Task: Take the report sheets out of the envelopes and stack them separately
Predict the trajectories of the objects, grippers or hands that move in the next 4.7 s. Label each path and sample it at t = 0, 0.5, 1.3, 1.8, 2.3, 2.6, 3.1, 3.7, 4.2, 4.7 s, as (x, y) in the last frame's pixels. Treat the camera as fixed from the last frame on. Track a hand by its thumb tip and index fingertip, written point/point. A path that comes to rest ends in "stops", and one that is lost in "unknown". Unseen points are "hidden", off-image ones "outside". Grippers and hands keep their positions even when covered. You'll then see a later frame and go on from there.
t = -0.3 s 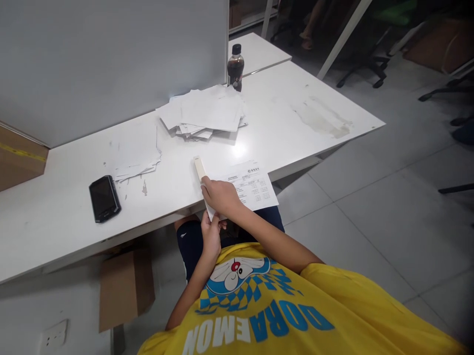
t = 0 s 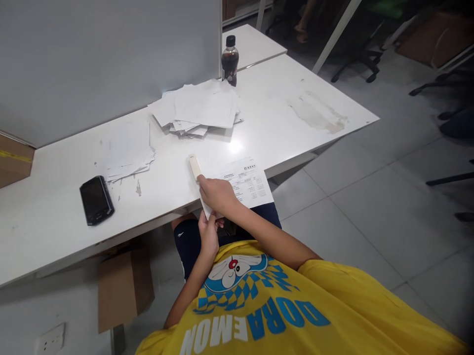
report sheets with printed table: (238, 187) (238, 187) (240, 193) (223, 66) (210, 111) (208, 108) (201, 113) stops
plain white sheets: hidden hidden hidden hidden hidden hidden (118, 159) (133, 153) (132, 151) (139, 154)
left hand: (216, 210)/(213, 210) (211, 208)/(211, 206) (214, 210)/(221, 211) (194, 244)/(184, 236) (192, 239)/(185, 231) (192, 239)/(185, 231) (172, 215)/(176, 207) (146, 170)/(150, 170) (145, 171)/(147, 169) (127, 174)/(132, 184)
right hand: (203, 186)/(201, 184) (204, 190)/(199, 183) (248, 203)/(223, 189) (216, 120)/(205, 103) (209, 130)/(202, 120) (218, 133)/(206, 123) (211, 127)/(207, 114) (211, 130)/(208, 124) (214, 130)/(209, 127) (215, 131)/(210, 129)

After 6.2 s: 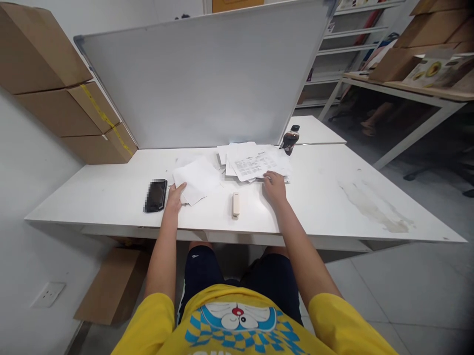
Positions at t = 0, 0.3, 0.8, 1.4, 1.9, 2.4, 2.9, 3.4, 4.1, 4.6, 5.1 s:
plain white sheets: (197, 179) (201, 187) (204, 185) (207, 188) (206, 190) (202, 191) (203, 191) (210, 174) (224, 202) (236, 207) (248, 237)
left hand: (187, 182)/(184, 180) (184, 180)/(186, 181) (189, 182)/(185, 174) (187, 188)/(184, 174) (187, 184)/(183, 175) (183, 186)/(186, 179) (181, 183)/(178, 178) (193, 183)/(191, 181) (194, 204)/(188, 203) (212, 207)/(211, 206) (220, 233)/(224, 232)
right hand: (267, 178)/(262, 176) (267, 177)/(261, 173) (262, 179)/(255, 175) (263, 179)/(256, 176) (263, 179)/(257, 177) (263, 179)/(257, 177) (263, 179)/(257, 178) (242, 185)/(246, 171) (252, 199)/(253, 196) (263, 213)/(262, 212) (274, 235)/(264, 226)

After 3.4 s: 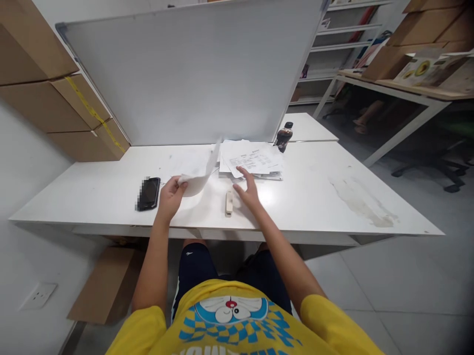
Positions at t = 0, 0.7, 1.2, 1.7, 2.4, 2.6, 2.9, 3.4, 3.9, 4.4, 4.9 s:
plain white sheets: (202, 173) (216, 201) (228, 206) (240, 236) (255, 233) (254, 236) (253, 238) (256, 236) (254, 238) (255, 235) (257, 234)
left hand: (185, 182)/(183, 180) (186, 203)/(181, 202) (205, 206)/(204, 205) (213, 232)/(217, 231) (225, 222)/(226, 211) (226, 221)/(223, 206) (225, 214)/(225, 205) (225, 214)/(225, 216) (224, 211)/(225, 216) (225, 208)/(226, 213) (224, 211)/(229, 202)
right hand: (235, 183)/(238, 169) (244, 197)/(245, 194) (255, 211)/(254, 211) (266, 233)/(257, 224) (278, 243)/(282, 222) (279, 246)/(283, 223) (278, 242)/(281, 227) (282, 238)/(277, 234) (277, 249)/(278, 233) (279, 246)/(279, 233) (282, 246)/(282, 230)

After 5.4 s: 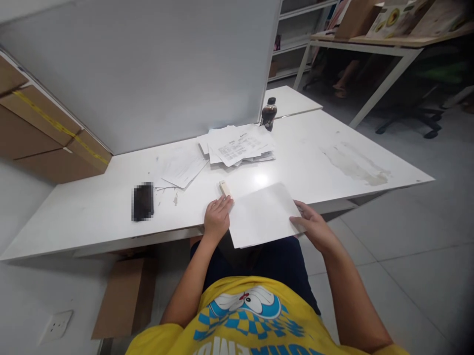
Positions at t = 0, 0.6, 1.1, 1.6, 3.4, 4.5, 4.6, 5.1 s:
cream stapler: (225, 190) (228, 194) (231, 197) (231, 202) hidden (228, 198) stops
plain white sheets: (263, 216) (278, 191) (251, 142) (242, 145) (251, 143) stops
sheets with printed text lines: hidden (181, 171) (181, 171) (181, 171) (235, 184) (218, 171) (218, 172) (223, 173)
left hand: (224, 210)/(235, 200) (234, 201)/(237, 189) (238, 201)/(234, 187) (242, 205)/(233, 183) (201, 201)/(215, 190) (211, 192)/(202, 180) (213, 193)/(204, 180) (210, 195)/(211, 186)
right hand: (288, 216)/(287, 201) (310, 190)/(310, 174) (273, 143)/(275, 129) (265, 153)/(265, 149) unknown

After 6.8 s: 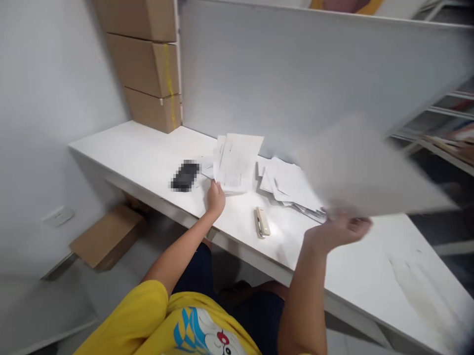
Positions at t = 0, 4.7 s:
right hand: (333, 211)/(342, 208) (236, 183)/(235, 172)

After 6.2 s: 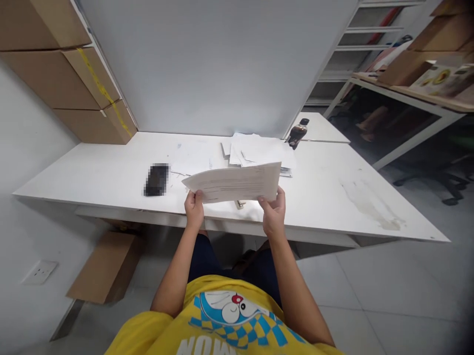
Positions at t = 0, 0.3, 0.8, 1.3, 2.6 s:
cream stapler: (240, 203) hidden hidden hidden (237, 190)
sheets with printed text lines: (236, 183) (234, 198) (233, 192) (234, 192) (269, 220)
left hand: (198, 189)/(201, 189) (204, 193)/(205, 194) (207, 193)/(208, 191) (208, 193)/(208, 189) (242, 210)/(246, 193)
right hand: (260, 196)/(269, 184) (256, 204)/(259, 196) (256, 205)/(258, 197) (256, 205)/(258, 196) (301, 222)/(298, 207)

